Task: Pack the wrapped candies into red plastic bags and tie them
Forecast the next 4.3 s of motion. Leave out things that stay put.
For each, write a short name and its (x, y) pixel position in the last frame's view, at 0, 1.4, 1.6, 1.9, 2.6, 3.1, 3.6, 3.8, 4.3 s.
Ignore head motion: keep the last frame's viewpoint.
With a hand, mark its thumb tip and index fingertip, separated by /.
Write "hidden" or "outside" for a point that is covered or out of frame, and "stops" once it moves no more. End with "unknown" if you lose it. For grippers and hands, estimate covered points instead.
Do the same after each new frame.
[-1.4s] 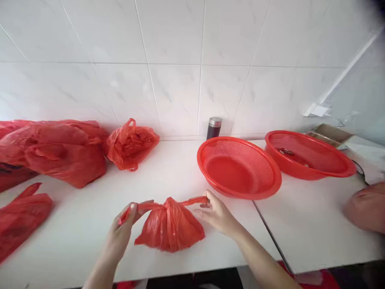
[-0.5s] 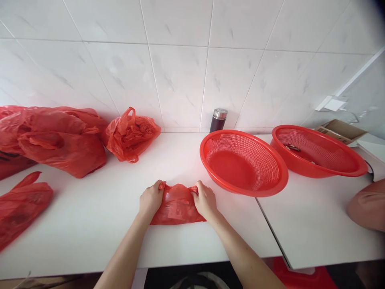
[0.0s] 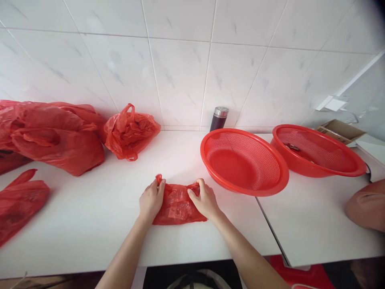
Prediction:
red plastic bag of candies: (177, 205) (173, 211) (173, 210) (161, 197) (20, 226) outside stops
red plastic bag of spare bags: (130, 134) (130, 134) (130, 134) (130, 134) (130, 134) (132, 132) (125, 127) (133, 139) (134, 146)
left hand: (165, 182)/(165, 184) (141, 187)/(139, 187) (152, 183)/(147, 171) (159, 181)/(161, 180) (15, 200)/(6, 204) (125, 147)/(122, 143) (131, 128)/(128, 125) (130, 120)/(129, 118) (115, 101)/(99, 79)
right hand: (190, 191)/(194, 187) (196, 192)/(201, 202) (197, 193)/(201, 201) (201, 194)/(201, 194) (194, 196)/(195, 192) (194, 196)/(194, 194) (193, 196)/(192, 195) stops

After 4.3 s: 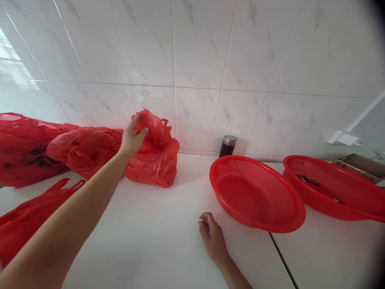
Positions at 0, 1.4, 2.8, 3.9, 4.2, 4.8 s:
bunch of crumpled red bags: (153, 128) (200, 186) (204, 164) stops
thin red plastic bag: hidden hidden (169, 194) (193, 242) (200, 246) (200, 244)
left hand: (148, 130)/(140, 115) (169, 226)/(173, 212) (157, 190)/(158, 189) (168, 229)/(162, 209) (174, 229)/(171, 216) (152, 241)/(162, 224)
right hand: (201, 223)/(200, 223) (202, 228)/(198, 227) (187, 193)/(186, 184) (224, 230)/(226, 219) (199, 260)/(198, 242) (239, 235)/(237, 223)

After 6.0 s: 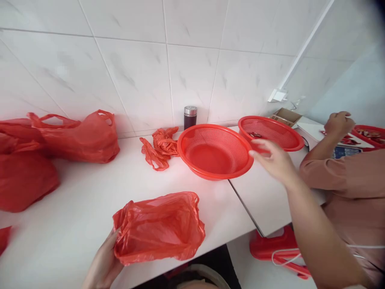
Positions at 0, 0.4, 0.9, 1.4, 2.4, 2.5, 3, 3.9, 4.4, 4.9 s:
thin red plastic bag: (183, 227) (192, 213) (231, 185) (219, 204) (178, 228) (177, 231) (179, 228) (169, 216) (175, 212) (176, 208)
red plastic colander basket: (215, 151) (215, 151) (227, 142) (236, 138) (252, 131) stops
red plastic colander basket: (270, 134) (269, 133) (285, 114) (213, 139) (220, 155) stops
red wrapped candies: hidden hidden hidden (202, 154) (202, 154) (202, 154) (202, 154) (202, 154) (198, 154) (195, 143)
right hand: (249, 154)/(250, 143) (260, 142)/(266, 141) (280, 131)/(291, 126) (261, 163)/(259, 160) unknown

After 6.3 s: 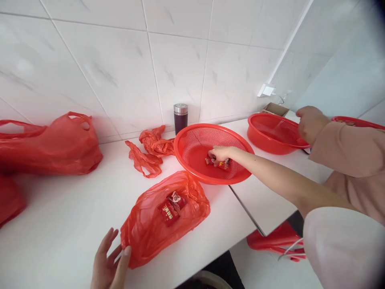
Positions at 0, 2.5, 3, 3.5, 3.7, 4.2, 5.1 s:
thin red plastic bag: (165, 217) (118, 269) (102, 260) (129, 267) (135, 258) (123, 260) (114, 276)
right hand: (216, 167)/(211, 159) (176, 127)/(167, 137) (78, 174)/(86, 171) (171, 263)/(155, 216) (177, 244)/(158, 224) (178, 217)/(162, 210) (132, 206)/(128, 201)

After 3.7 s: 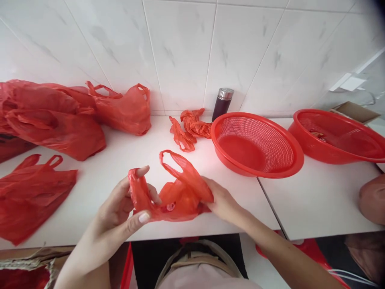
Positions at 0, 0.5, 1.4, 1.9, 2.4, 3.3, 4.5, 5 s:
thin red plastic bag: (177, 197) (176, 191) (172, 196) (174, 195) (186, 202) (187, 181) (187, 188) (187, 186)
left hand: (145, 206)/(144, 170) (121, 192)/(110, 162) (133, 180)/(132, 151) (148, 170)/(150, 138) (197, 150)/(186, 166) (183, 163)/(188, 167) (174, 168)/(175, 175) (172, 169)/(167, 174)
right hand: (203, 205)/(191, 184) (214, 182)/(203, 171) (182, 160)/(180, 155) (202, 154)/(200, 151) (183, 135)/(172, 123) (194, 146)/(184, 142) (195, 180)/(202, 173) (203, 172)/(205, 166)

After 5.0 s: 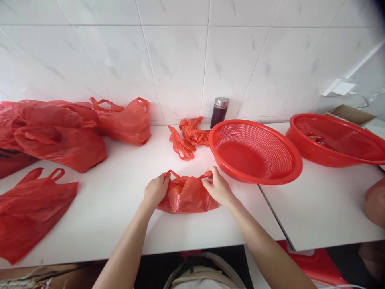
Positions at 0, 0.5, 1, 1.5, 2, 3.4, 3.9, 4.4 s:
thin red plastic bag: (188, 195) (185, 198) (179, 205) (177, 215) (176, 203) hidden hidden (35, 220)
left hand: (172, 178)/(168, 183) (175, 174)/(172, 176) (151, 167)/(150, 168) (153, 163)/(151, 158) (123, 185)/(116, 175) unknown
right hand: (202, 180)/(205, 174) (187, 182)/(185, 176) (200, 205)/(185, 200) (205, 189)/(198, 176) (199, 185)/(192, 185) unknown

